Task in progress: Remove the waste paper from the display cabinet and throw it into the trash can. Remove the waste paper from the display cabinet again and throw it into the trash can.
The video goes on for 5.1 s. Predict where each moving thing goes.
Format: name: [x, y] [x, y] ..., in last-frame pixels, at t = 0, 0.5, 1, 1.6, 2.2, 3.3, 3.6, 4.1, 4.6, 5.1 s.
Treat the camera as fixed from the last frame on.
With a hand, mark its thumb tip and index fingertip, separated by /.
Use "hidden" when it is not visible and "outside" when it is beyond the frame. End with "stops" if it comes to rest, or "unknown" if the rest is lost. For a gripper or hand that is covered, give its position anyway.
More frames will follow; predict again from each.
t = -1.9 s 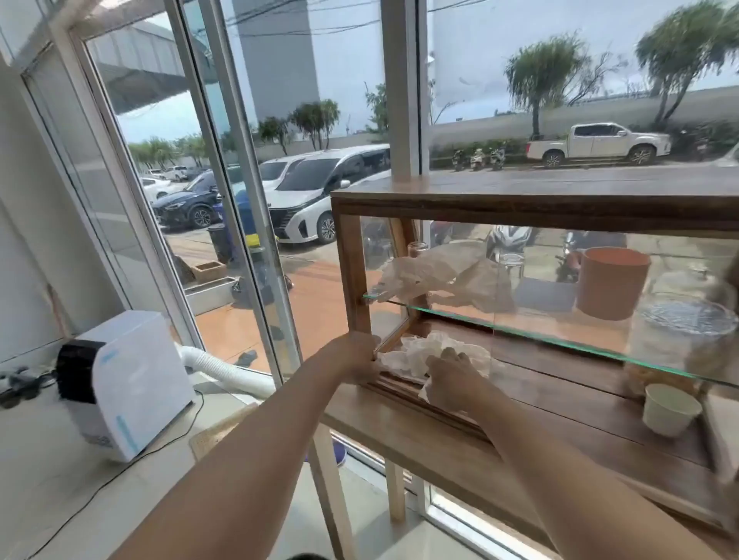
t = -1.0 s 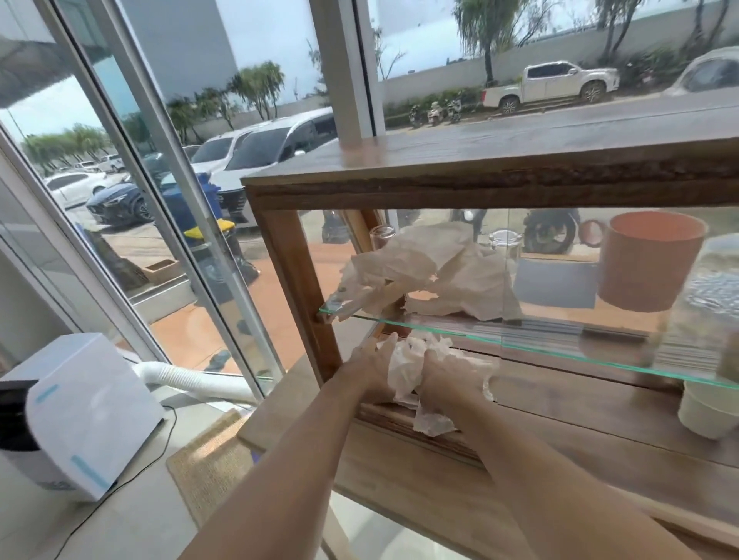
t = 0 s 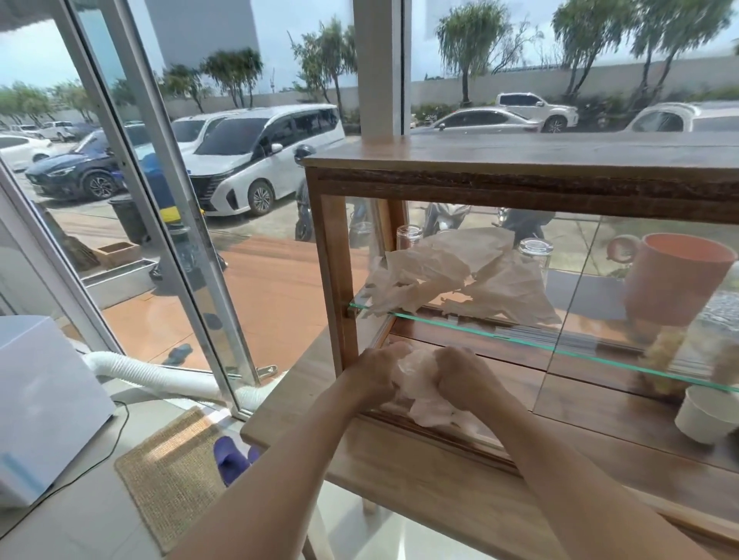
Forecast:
crumpled white paper: [420, 384] [358, 397] [225, 453] outside outside outside stops
crumpled translucent beige paper: [456, 275] [456, 275] [456, 275] [456, 275] [456, 275] [456, 275] [456, 275] [456, 275] [456, 275] [431, 270]
left hand: [396, 377]/[413, 354] [331, 402]/[345, 396] [169, 492]/[179, 480] outside outside outside outside [154, 538]/[146, 557] [213, 373]/[203, 389] [397, 300]/[394, 271]
right hand: [447, 378]/[437, 377] [374, 385]/[361, 381] [242, 444]/[223, 431] [208, 556]/[200, 553] outside outside outside [186, 518]/[197, 519] [223, 381]/[227, 376] [446, 288]/[439, 265]

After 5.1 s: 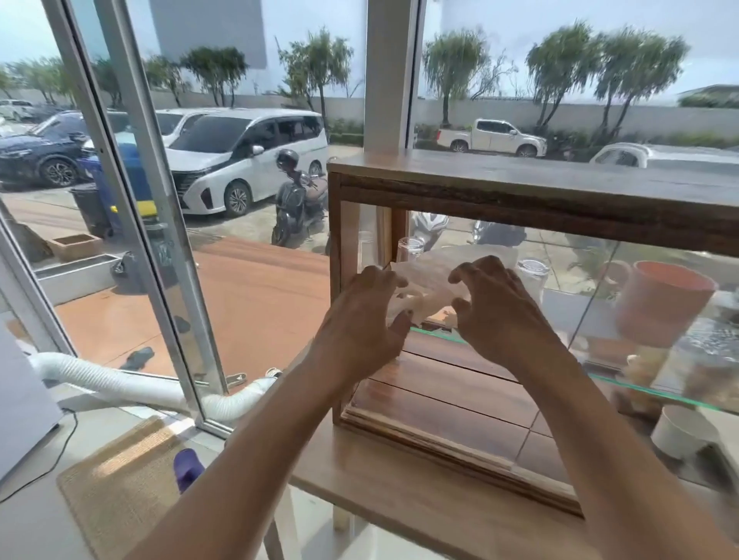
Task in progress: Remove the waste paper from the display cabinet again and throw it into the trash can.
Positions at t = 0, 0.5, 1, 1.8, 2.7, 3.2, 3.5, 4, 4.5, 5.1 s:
crumpled translucent beige paper: [432, 283] [454, 279] [441, 292] [434, 292] [137, 430] [96, 524] outside outside outside outside
left hand: [409, 311]/[406, 282] [434, 302]/[426, 302] [408, 303]/[407, 304] [401, 292]/[397, 297] [126, 438]/[127, 448] [82, 534]/[82, 552] outside unknown
right hand: [456, 301]/[449, 279] [490, 310]/[474, 290] [469, 305]/[465, 300] [462, 301]/[449, 300] [199, 408]/[185, 407] [149, 504]/[151, 512] outside outside outside outside

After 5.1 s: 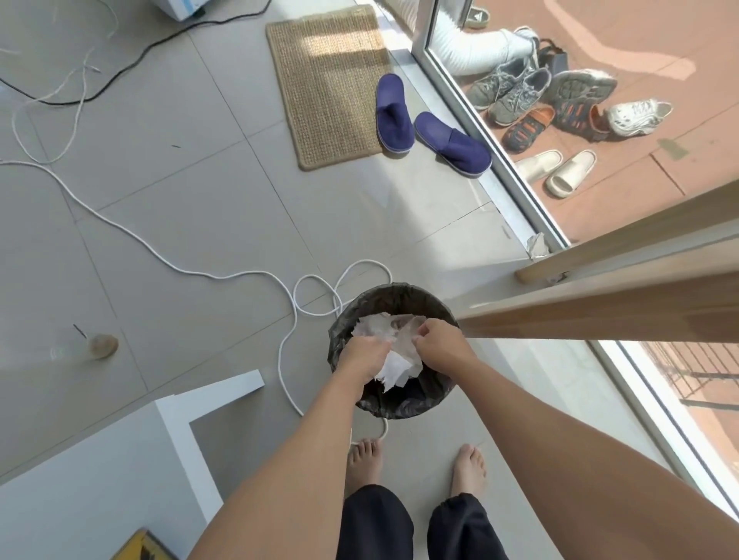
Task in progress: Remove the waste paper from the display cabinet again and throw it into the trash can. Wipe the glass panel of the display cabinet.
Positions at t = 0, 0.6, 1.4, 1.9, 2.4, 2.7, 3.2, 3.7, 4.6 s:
crumpled translucent beige paper: [395, 346] [420, 448] hidden hidden hidden hidden hidden hidden hidden
left hand: [390, 340]/[391, 354] [433, 187]/[412, 242] unknown
right hand: [420, 336]/[416, 343] [518, 230]/[511, 245] unknown

